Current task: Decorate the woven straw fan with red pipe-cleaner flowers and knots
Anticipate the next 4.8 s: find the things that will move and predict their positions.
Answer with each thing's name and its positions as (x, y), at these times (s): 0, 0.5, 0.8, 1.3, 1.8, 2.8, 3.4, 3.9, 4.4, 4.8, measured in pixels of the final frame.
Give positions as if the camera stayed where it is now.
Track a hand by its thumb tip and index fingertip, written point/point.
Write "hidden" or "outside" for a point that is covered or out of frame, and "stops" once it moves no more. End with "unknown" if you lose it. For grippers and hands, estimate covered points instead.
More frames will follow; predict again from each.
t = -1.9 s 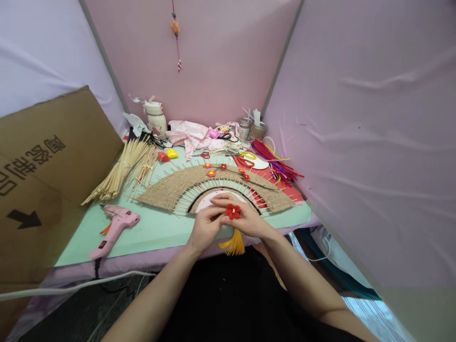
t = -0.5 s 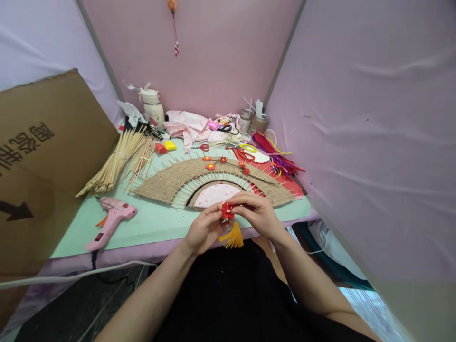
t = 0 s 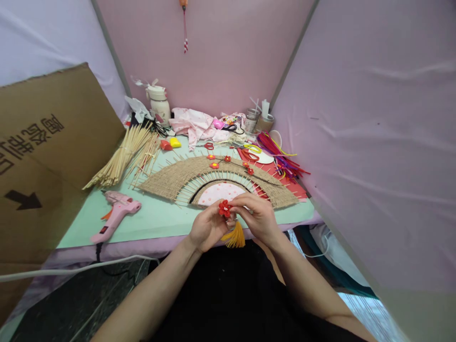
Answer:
red pipe-cleaner flower: (225, 208) (225, 208) (225, 185) (228, 189) (227, 198) (228, 198) (229, 201) (224, 194) stops
left hand: (225, 205)/(226, 206) (227, 204)/(227, 204) (224, 187)/(225, 186) (225, 189)/(230, 189) (227, 199)/(230, 199) (232, 203)/(232, 197) (225, 202)/(232, 195) (227, 196)/(225, 192) (230, 198)/(229, 194) (228, 200)/(227, 194)
right hand: (233, 206)/(227, 206) (234, 204)/(229, 206) (235, 190)/(232, 182) (236, 190)/(231, 189) (240, 197)/(231, 193) (236, 201)/(231, 201) (234, 199)/(236, 205) (232, 194)/(230, 196) (232, 196)/(233, 201) (231, 197)/(230, 202)

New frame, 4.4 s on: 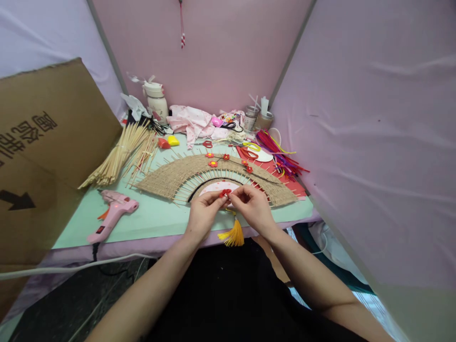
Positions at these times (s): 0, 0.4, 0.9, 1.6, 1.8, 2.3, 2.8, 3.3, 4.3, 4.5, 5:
red pipe-cleaner flower: (226, 195) (224, 195) (223, 199) (224, 200) (222, 198) (227, 201) (227, 201) (227, 203) (228, 203) (226, 203) (229, 206)
left hand: (228, 196)/(227, 192) (227, 198)/(226, 192) (225, 199)/(225, 195) (224, 200)/(224, 197) (224, 198)/(223, 195) (226, 202)/(228, 199) (229, 202)/(227, 200) (229, 203)/(229, 202) (229, 204)/(230, 202) (227, 204)/(229, 201) (230, 207)/(233, 205)
right hand: (230, 195)/(232, 199) (229, 195)/(229, 201) (229, 200)/(227, 206) (227, 201)/(229, 208) (229, 196)/(230, 204) (231, 201)/(233, 206) (234, 195)/(233, 203) (232, 197)/(232, 204) (231, 202)/(231, 205) (230, 201)/(230, 204) (231, 198)/(226, 199)

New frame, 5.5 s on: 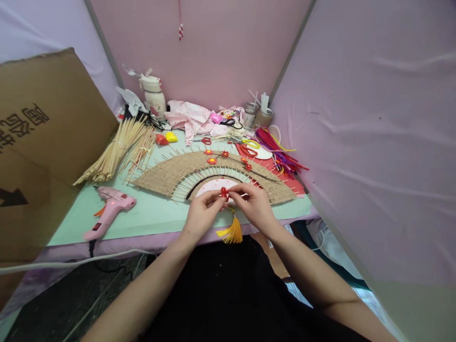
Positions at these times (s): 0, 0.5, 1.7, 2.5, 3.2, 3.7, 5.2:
red pipe-cleaner flower: (224, 194) (226, 198) (228, 204) (228, 202) (227, 202) (230, 205) (230, 210)
left hand: (226, 198)/(227, 192) (225, 201)/(228, 198) (225, 199)/(229, 198) (226, 198)/(228, 199) (225, 200)/(228, 202) (228, 202)/(230, 204) (230, 206)/(229, 205)
right hand: (232, 193)/(227, 194) (229, 196)/(226, 196) (231, 197)/(228, 199) (229, 196)/(233, 189) (232, 199)/(231, 203) (232, 199)/(231, 203) (231, 207)/(233, 208)

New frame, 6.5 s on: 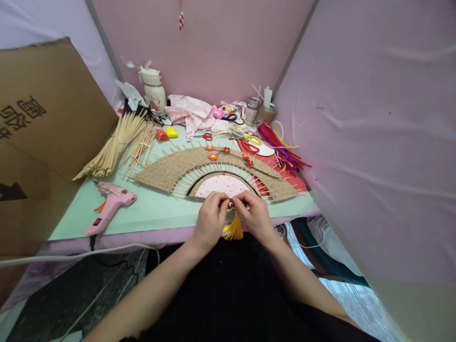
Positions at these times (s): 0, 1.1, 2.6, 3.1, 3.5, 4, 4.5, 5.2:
red pipe-cleaner flower: (231, 204) (231, 186) (225, 185) (225, 188) (224, 182) (223, 184) (225, 178) (230, 178)
left hand: (227, 201)/(231, 202) (224, 185)/(226, 183) (224, 182)/(228, 181) (223, 184)/(227, 184) (224, 181)/(228, 182) (226, 182)/(228, 184) (223, 176)/(222, 176) (225, 178)/(226, 175)
right hand: (234, 198)/(233, 205) (236, 184)/(235, 192) (228, 182)/(226, 184) (227, 183)/(225, 184) (231, 179)/(225, 175) (229, 181)/(223, 181) (229, 179)/(227, 179) (232, 174)/(230, 175)

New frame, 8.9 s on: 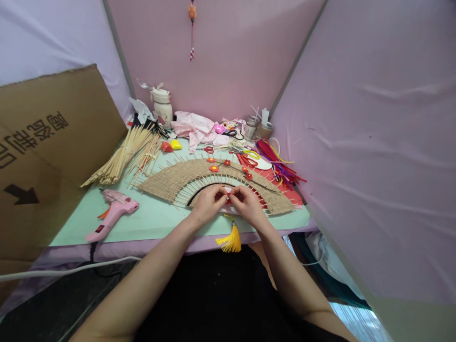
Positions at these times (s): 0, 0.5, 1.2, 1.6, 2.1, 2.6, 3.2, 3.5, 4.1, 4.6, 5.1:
red pipe-cleaner flower: (229, 199) (228, 200) (229, 189) (227, 192) (227, 194) (227, 196) (229, 194) (229, 196) (229, 198) (226, 191) (226, 192)
left hand: (227, 196)/(229, 197) (227, 198)/(228, 199) (227, 189)/(229, 185) (227, 190)/(228, 188) (229, 192)/(229, 193) (229, 193)/(230, 194) (228, 192)/(229, 191) (228, 194)/(231, 193) (226, 195)/(232, 195) (226, 188)/(227, 189) (224, 189)/(225, 190)
right hand: (230, 196)/(229, 197) (230, 198)/(229, 199) (234, 186)/(234, 186) (231, 187)/(230, 189) (232, 192)/(228, 191) (231, 192)/(229, 194) (235, 188)/(232, 190) (230, 192)/(231, 196) (230, 193)/(231, 198) (231, 189)/(230, 194) (229, 194)/(225, 196)

